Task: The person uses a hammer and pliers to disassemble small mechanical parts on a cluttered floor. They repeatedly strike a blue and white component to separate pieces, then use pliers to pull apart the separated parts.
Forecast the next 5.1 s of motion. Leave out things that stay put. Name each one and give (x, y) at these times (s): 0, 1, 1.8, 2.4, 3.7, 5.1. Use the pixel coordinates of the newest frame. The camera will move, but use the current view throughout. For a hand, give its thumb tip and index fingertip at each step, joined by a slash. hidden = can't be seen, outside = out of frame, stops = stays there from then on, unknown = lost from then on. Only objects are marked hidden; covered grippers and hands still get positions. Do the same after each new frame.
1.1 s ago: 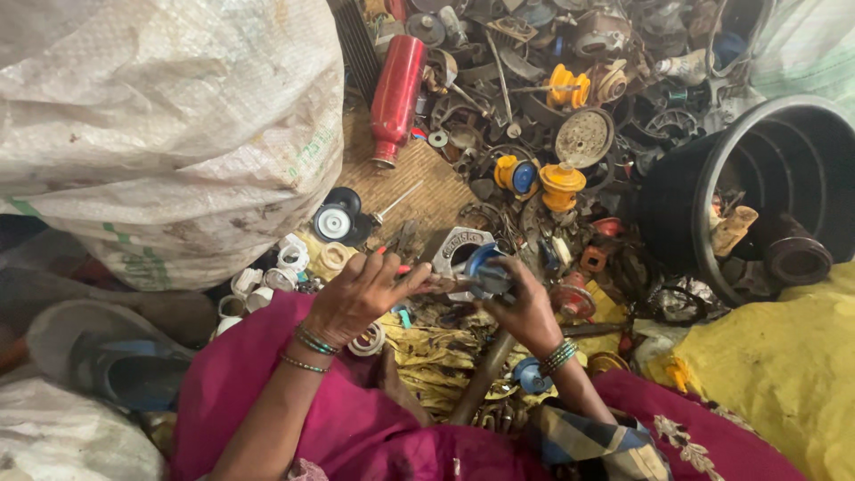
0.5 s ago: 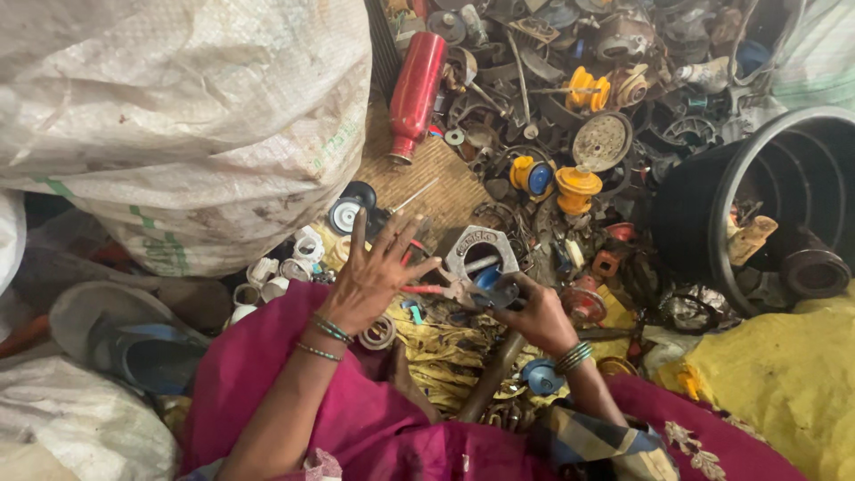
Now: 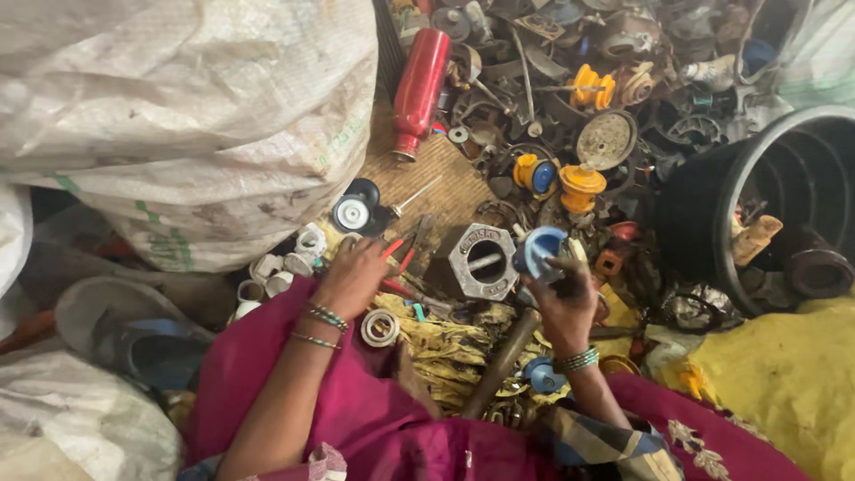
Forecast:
blue plastic mechanical component: (545, 255) (484, 300) (534, 265) (513, 275) (619, 220) (528, 246)
small metal ring: hidden hidden (505, 309) (505, 309) (489, 269) hidden
left hand: (381, 273)/(396, 274) (475, 293)/(480, 276) (451, 240)/(450, 237) (461, 257)/(458, 249) (457, 241)/(449, 239) (456, 274)/(452, 229)
right hand: (518, 283)/(532, 267) (502, 296)/(524, 289) (535, 281)/(528, 304) (531, 277)/(523, 297) (616, 235)/(599, 245) (542, 255)/(543, 281)

